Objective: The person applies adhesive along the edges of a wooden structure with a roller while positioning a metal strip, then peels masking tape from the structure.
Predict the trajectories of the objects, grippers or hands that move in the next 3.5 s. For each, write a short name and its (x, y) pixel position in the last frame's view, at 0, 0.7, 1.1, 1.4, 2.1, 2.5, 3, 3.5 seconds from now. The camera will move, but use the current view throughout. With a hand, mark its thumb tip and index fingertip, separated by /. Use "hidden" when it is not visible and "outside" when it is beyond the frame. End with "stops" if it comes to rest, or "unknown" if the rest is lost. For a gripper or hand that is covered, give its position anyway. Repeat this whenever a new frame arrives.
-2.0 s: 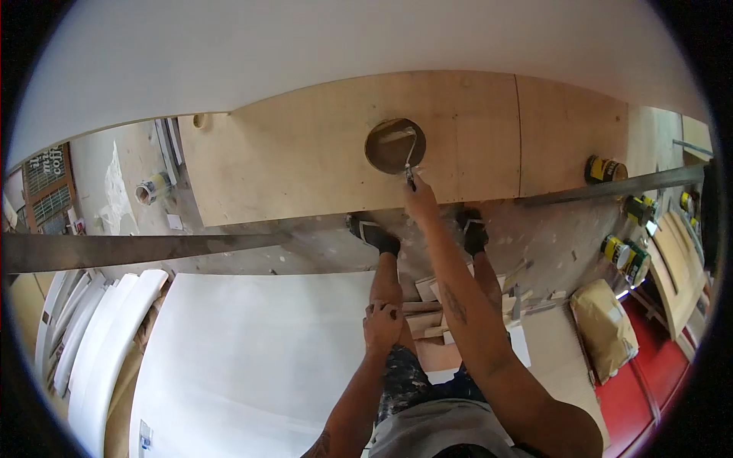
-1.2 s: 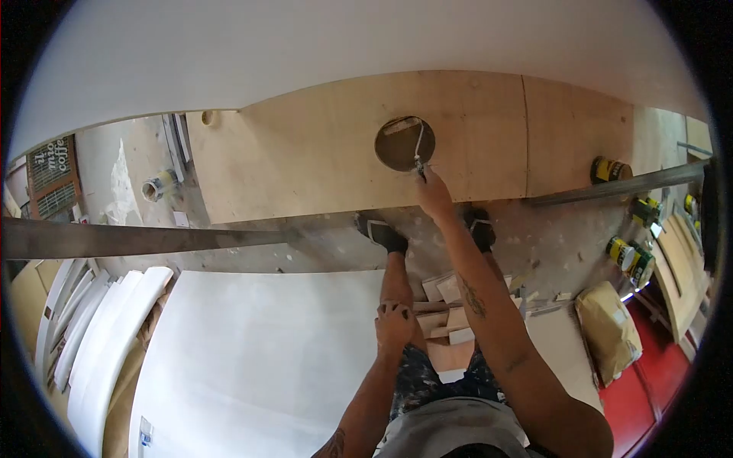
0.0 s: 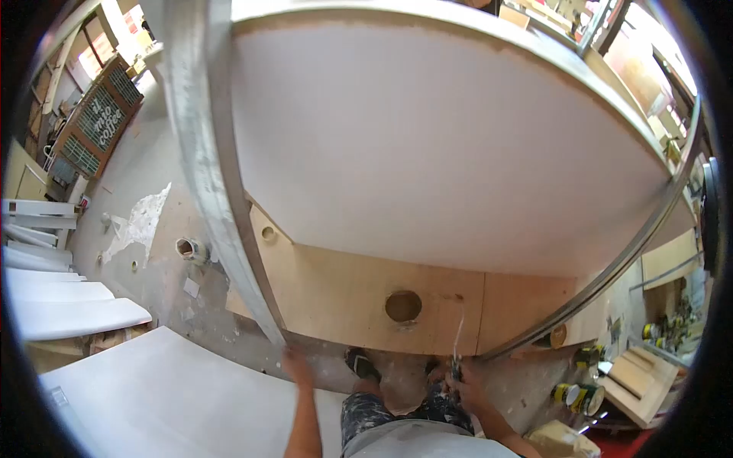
small paint roller: (459, 334) (600, 199) (597, 189) (634, 158) outside outside outside outside
left hand: (293, 345)/(295, 343) (188, 135)/(200, 118) (201, 145)/(208, 118) (192, 146)/(201, 120) (74, 298)/(85, 254) (62, 328)/(71, 284) (60, 325)/(68, 288) (66, 330)/(74, 301)
right hand: (453, 367)/(446, 364) (607, 249)/(591, 252) (612, 255)/(601, 263) (645, 237)/(636, 243) (606, 51)/(603, 61) outside/(506, 15) (513, 8)/(522, 18) (556, 38)/(558, 44)

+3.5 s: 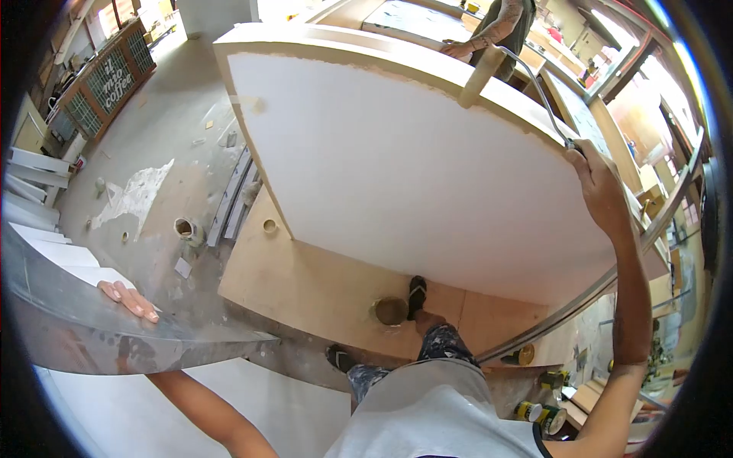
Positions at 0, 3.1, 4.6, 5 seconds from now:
small paint roller: (533, 82) (231, 18) (498, 58) (383, 16)
right hand: (573, 148)/(573, 146) (274, 39)/(301, 38) (549, 130)/(554, 126) (453, 70)/(466, 64)

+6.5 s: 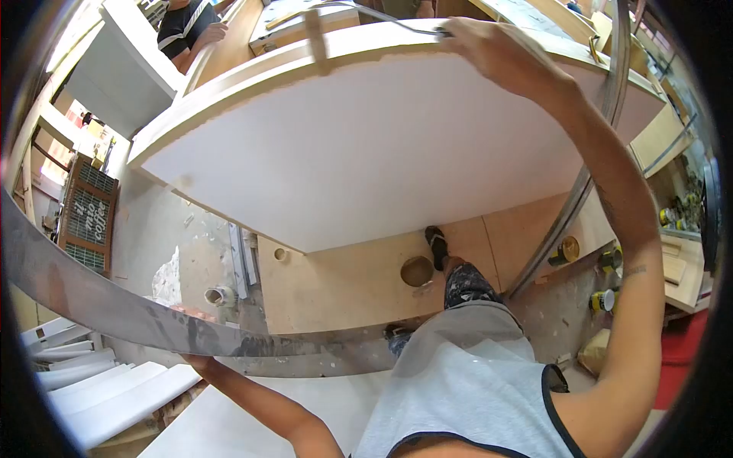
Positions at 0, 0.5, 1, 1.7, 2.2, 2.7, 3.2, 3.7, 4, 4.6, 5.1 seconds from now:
small paint roller: (372, 13) (530, 28) (345, 18) (432, 18) (539, 37) (507, 27) (543, 25) (259, 44) (154, 117) (114, 154) (219, 65)
left hand: (168, 334)/(175, 309) (174, 339)/(175, 307) (162, 336)/(178, 296) (180, 345)/(182, 310) (182, 339)/(189, 307) (177, 313)/(191, 280) (178, 314)/(191, 280) (174, 346)/(185, 312) (181, 375)/(185, 333) (186, 388)/(188, 348) (178, 380)/(180, 340)
right hand: (450, 42)/(450, 28) (578, 69)/(578, 57) (424, 41)/(429, 29) (497, 54)/(499, 39) (581, 73)/(582, 58) (554, 65)/(554, 50) (589, 71)/(587, 56) (332, 48)/(345, 38) (198, 107)/(208, 96) (157, 148)/(157, 145) (292, 62)/(305, 53)

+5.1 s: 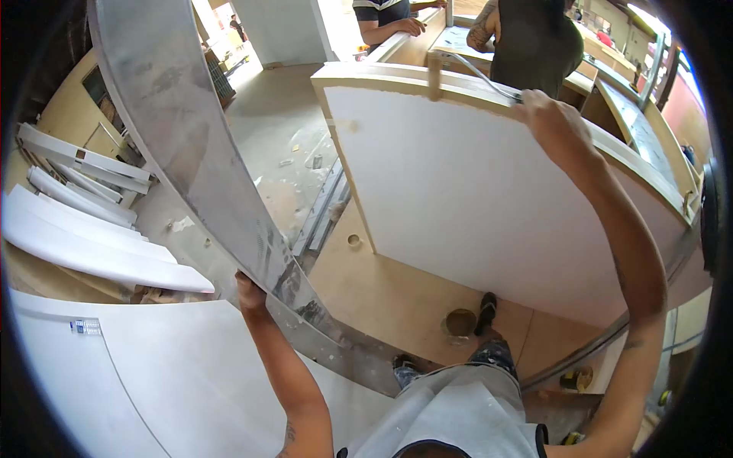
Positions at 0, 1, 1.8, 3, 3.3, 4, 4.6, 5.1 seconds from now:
small paint roller: (473, 69) (681, 211) (665, 259) (639, 275) (605, 260) (355, 353) (237, 308) (222, 239)
left hand: (232, 273)/(257, 244) (349, 184)/(361, 183) (364, 153)/(367, 150) (370, 153)/(361, 150) (356, 221)/(347, 210) (374, 421)/(381, 419) (259, 335)/(266, 333) (225, 266)/(226, 263)
right hand: (524, 106)/(532, 105) (687, 266)/(689, 254) (664, 311)/(665, 308) (643, 319)/(646, 317) (605, 305)/(601, 307) (385, 368)/(393, 362) (250, 330)/(253, 330) (220, 252)/(225, 255)

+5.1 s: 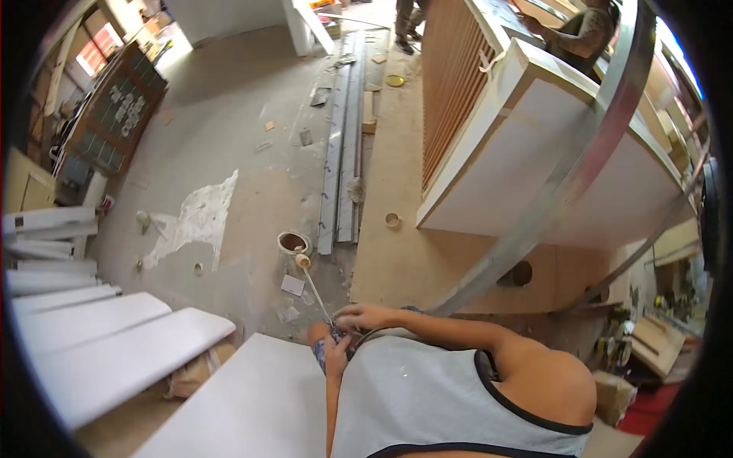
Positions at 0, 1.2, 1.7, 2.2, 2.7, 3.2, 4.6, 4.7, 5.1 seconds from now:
small paint roller: (317, 295) (259, 251) (272, 230) (274, 235) (269, 235) (264, 238) (446, 61) (449, 56) (471, 58)
strip of masking tape: (512, 116) (512, 116) (512, 116) (501, 107) (481, 98) (475, 100) (485, 91) (487, 86) (488, 84)
left hand: (345, 331)/(343, 326) (267, 259)/(266, 265) (280, 243)/(278, 249) (284, 245)/(284, 256) (275, 249)/(273, 258) (271, 251)/(269, 260) (459, 103)/(469, 96) (469, 103)/(477, 95) (477, 105)/(484, 98)
right hand: (341, 319)/(336, 316) (477, 186)/(470, 186) (534, 116)/(542, 120) (526, 126)/(526, 130) (460, 120)/(462, 123) (466, 125)/(463, 129) (480, 136)/(482, 130) (484, 132)/(484, 124) (478, 125)/(480, 120)

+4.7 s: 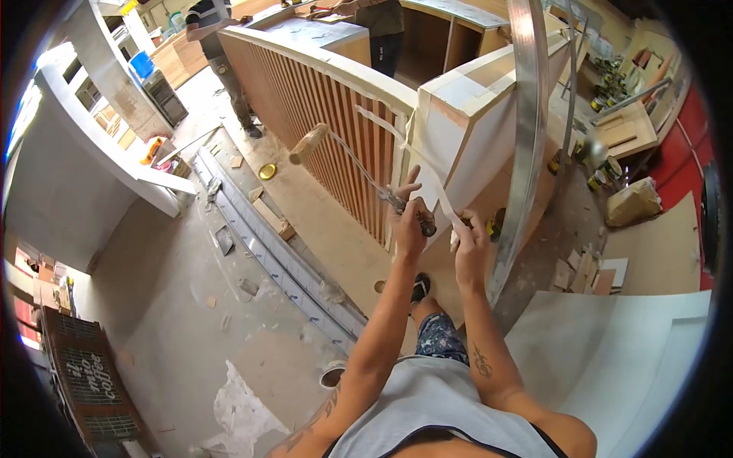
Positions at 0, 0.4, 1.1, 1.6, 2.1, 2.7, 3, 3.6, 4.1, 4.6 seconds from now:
small paint roller: (355, 160) (376, 140) (403, 150) (368, 165) (321, 265) (332, 301) (375, 315) (402, 349) (494, 302) (555, 346)
left hand: (419, 198)/(419, 182) (424, 190)/(425, 176) (420, 197)/(424, 166) (397, 207)/(400, 180) (361, 289)/(359, 273) (364, 330)/(363, 313) (399, 345)/(402, 339) (440, 363)/(445, 357) (467, 338)/(466, 325) (416, 394)/(413, 393)
right hand: (461, 221)/(454, 211) (451, 218)/(447, 209) (426, 211)/(424, 202) (429, 199)/(430, 197) (433, 191)/(434, 206) (416, 270)/(421, 273) (427, 360)/(424, 350) (439, 386)/(427, 368) (486, 349)/(483, 335) (546, 356)/(543, 354)

